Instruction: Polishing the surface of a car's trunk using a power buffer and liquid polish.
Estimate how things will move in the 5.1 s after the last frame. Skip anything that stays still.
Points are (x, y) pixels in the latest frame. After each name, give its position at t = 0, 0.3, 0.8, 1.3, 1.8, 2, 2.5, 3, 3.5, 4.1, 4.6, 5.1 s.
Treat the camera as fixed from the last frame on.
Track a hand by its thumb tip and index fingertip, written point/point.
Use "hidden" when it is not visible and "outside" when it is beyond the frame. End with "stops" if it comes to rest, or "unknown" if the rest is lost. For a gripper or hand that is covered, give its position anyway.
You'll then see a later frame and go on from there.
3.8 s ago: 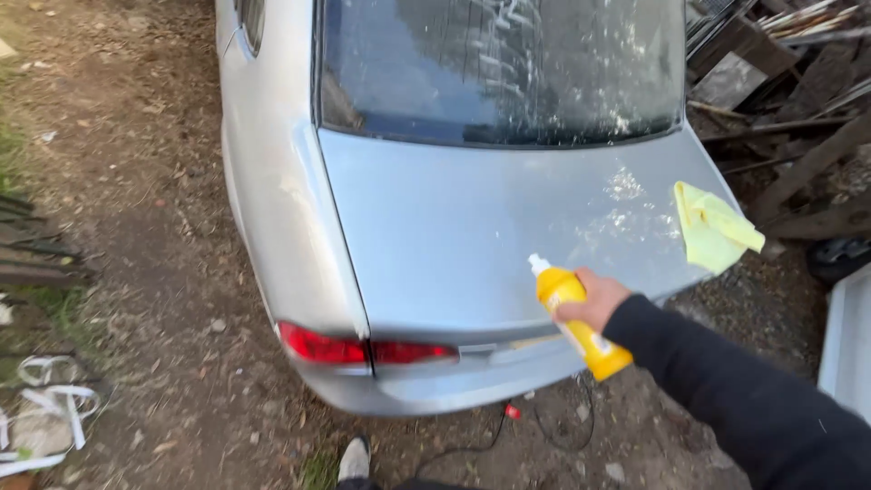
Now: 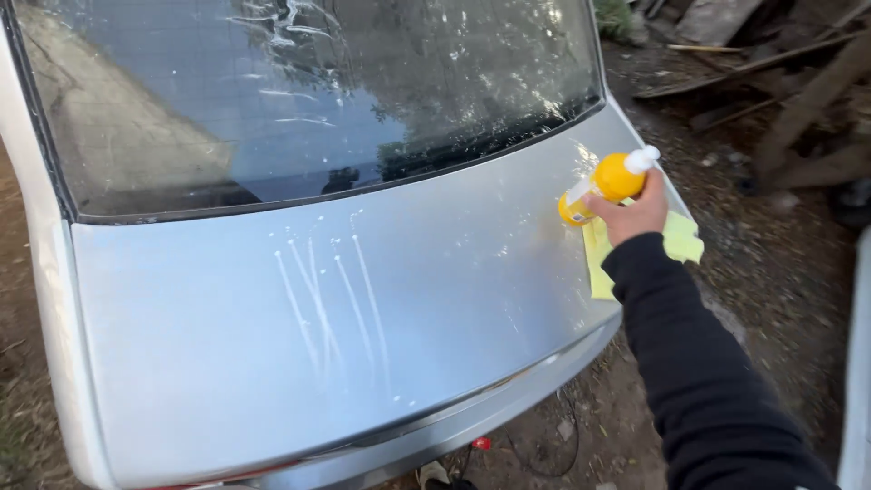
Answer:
yellow polish bottle: (608, 182) (591, 160) (583, 151) stops
red and black power buffer: hidden hidden hidden outside (483, 478) (471, 438) (397, 370) (357, 347) (386, 345) (380, 340) (386, 346) (393, 342)
right hand: (584, 196)/(622, 165) (576, 170)/(614, 141) (539, 270)/(549, 235) outside outside outside/(508, 471) outside/(437, 405) outside/(398, 404) (448, 477)/(426, 394) (454, 460)/(422, 381) (443, 426)/(422, 389) (445, 429)/(431, 399)

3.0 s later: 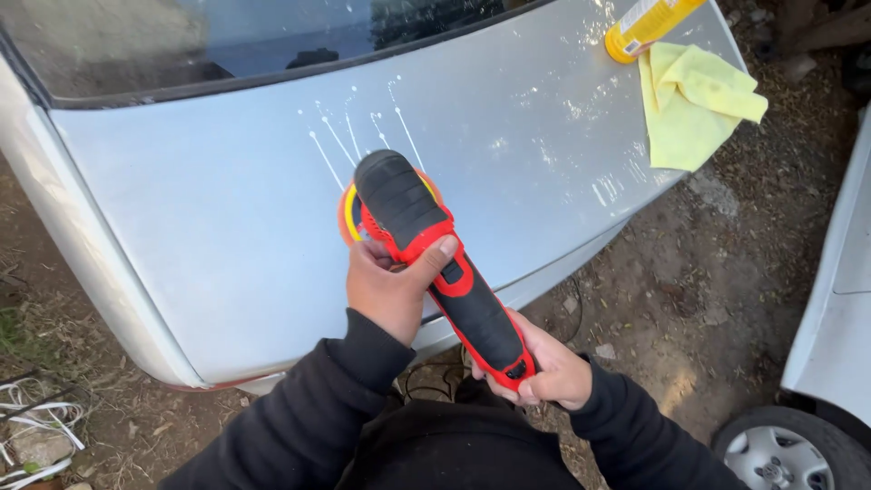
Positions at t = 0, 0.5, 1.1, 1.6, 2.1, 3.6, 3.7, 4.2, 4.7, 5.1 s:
red and black power buffer: (438, 261) (463, 258) (454, 253) (460, 257) (464, 253) (427, 215) (387, 219) (448, 167) (417, 133) (355, 154)
left hand: (450, 242)/(430, 236) (475, 237)/(436, 237) (463, 231)/(418, 240) (478, 239)/(383, 149) (477, 239)/(395, 144) (412, 154)/(388, 110) (370, 159)/(345, 115) (435, 101)/(413, 59) (400, 63)/(379, 22) (320, 84)/(296, 47)
right hand: (522, 397)/(473, 314) (531, 381)/(495, 302) (537, 366)/(492, 290) (515, 332)/(485, 296) (513, 334)/(490, 304) (485, 295)/(458, 273) (456, 297)/(430, 273) (496, 250)/(474, 231) (472, 209)/(450, 198) (422, 226)/(403, 215)

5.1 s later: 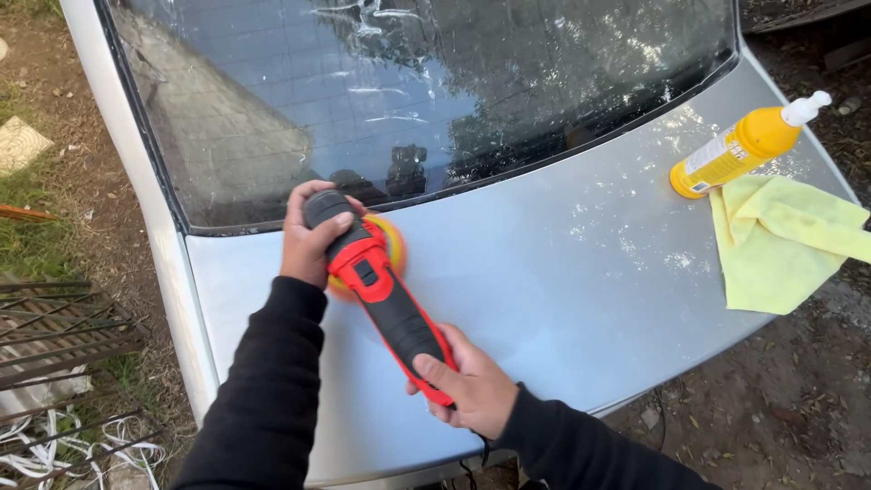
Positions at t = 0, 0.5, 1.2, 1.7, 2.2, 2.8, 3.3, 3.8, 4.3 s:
red and black power buffer: (370, 279) (417, 318) (555, 417) (392, 473) (518, 469) outside (518, 474) (549, 339) (489, 252)
left hand: (345, 217)/(330, 186) (393, 254)/(375, 221) (525, 359)/(498, 312) (364, 403)/(345, 361) (484, 411)/(461, 363) (387, 427)/(370, 386) (478, 409)/(458, 372) (537, 268)/(524, 243) (471, 183)/(461, 170)
right hand: (422, 356)/(413, 333) (478, 397)/(460, 364) outside/(580, 462) outside outside outside outside (587, 437)/(558, 409) (532, 331)/(510, 340)

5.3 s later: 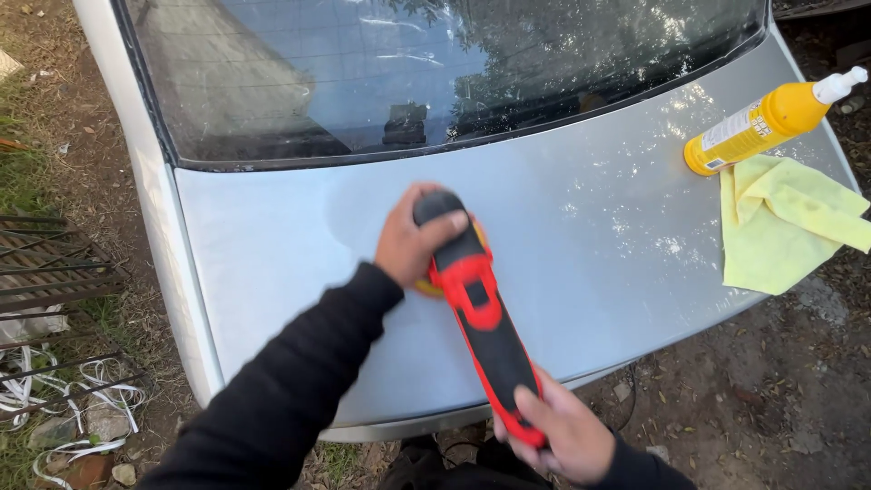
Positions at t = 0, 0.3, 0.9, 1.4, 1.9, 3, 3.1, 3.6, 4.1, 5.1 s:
red and black power buffer: (478, 298) (450, 232) (471, 417) (396, 299) (404, 238) (365, 315) (408, 309) (548, 345) (383, 442) (497, 417)
left hand: (458, 220)/(448, 199) (432, 153)/(428, 140) (425, 360)/(410, 331) (366, 221)/(365, 208) (382, 155)/(385, 145) (333, 233)/(337, 216) (376, 232)/(376, 217) (558, 266)/(551, 245) (333, 364)/(332, 338) (465, 343)/(455, 319)
right hand: (527, 391)/(498, 365) (492, 311)/(466, 325) outside/(511, 456) (450, 385)/(431, 378) (446, 319)/(430, 327) (427, 398)/(412, 384) (467, 397)/(449, 375) (560, 444)/(533, 420) outside/(449, 461) outside/(539, 466)

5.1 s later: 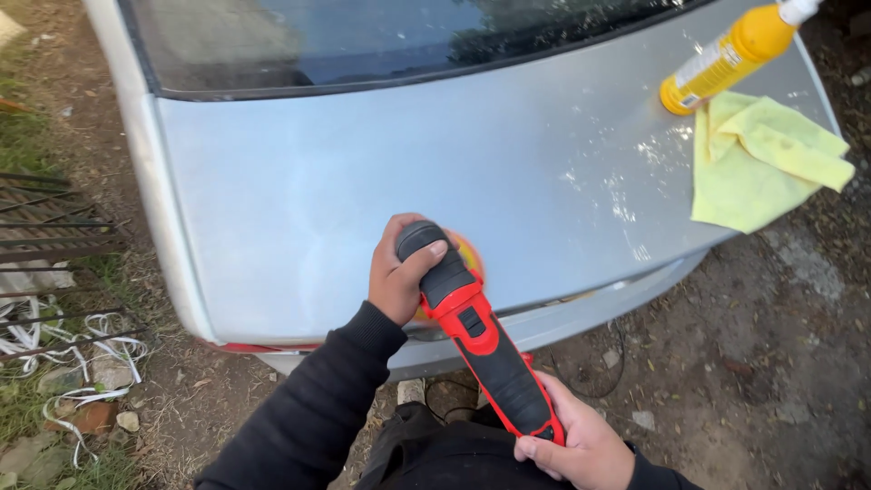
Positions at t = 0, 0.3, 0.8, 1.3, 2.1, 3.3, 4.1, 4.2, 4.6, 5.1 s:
red and black power buffer: (471, 323) (433, 314) (399, 259) (359, 158) (453, 122) (508, 138) (334, 193) (334, 203) (396, 199) (493, 195)
left hand: (440, 247)/(432, 228) (386, 244)/(377, 225) (360, 181)/(357, 165) (330, 84)/(336, 70) (434, 49)/(437, 36) (510, 58)/(511, 47) (305, 120)/(314, 104) (302, 129)/(311, 110) (369, 127)/(374, 108) (475, 117)/(477, 98)
right hand: (525, 446)/(514, 376) (484, 427)/(487, 390) (447, 367)/(443, 314) (391, 254)/(394, 230) (475, 213)/(474, 199) (504, 235)/(501, 225) (366, 298)/(371, 269) (371, 304)/(373, 274) (425, 306)/(425, 279) (512, 300)/(507, 273)

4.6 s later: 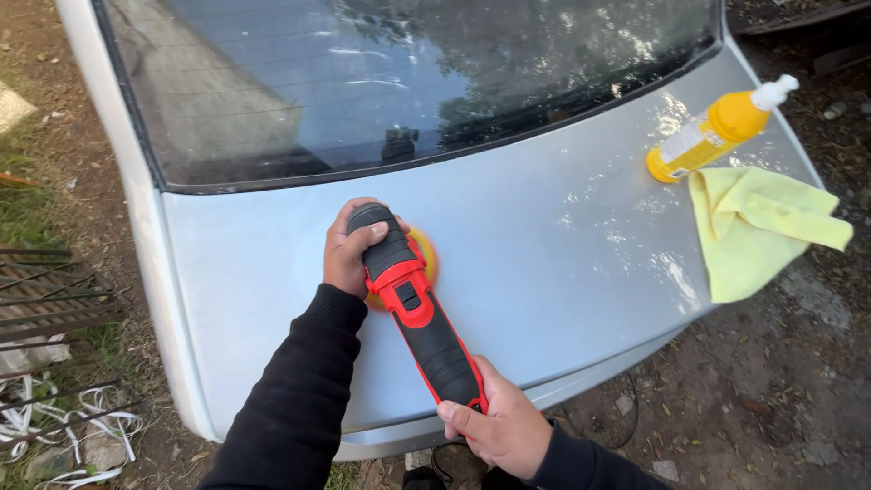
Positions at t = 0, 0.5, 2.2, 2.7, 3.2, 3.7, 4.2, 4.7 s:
red and black power buffer: (408, 297) (501, 285) (364, 372) (376, 371) (409, 362) (510, 349) (570, 357) (445, 399)
yellow microfiber cloth: (759, 226) (759, 226) hidden (730, 92) (615, 119) stops
left hand: (379, 229)/(382, 208) (479, 213)/(479, 193) (327, 296)/(336, 269) (345, 296)/(352, 270) (377, 286)/(381, 261) (488, 270)/(486, 247) (561, 277)/(559, 258) (423, 316)/(427, 288)
right hand: (444, 407)/(441, 373) (529, 393)/(520, 359) unknown

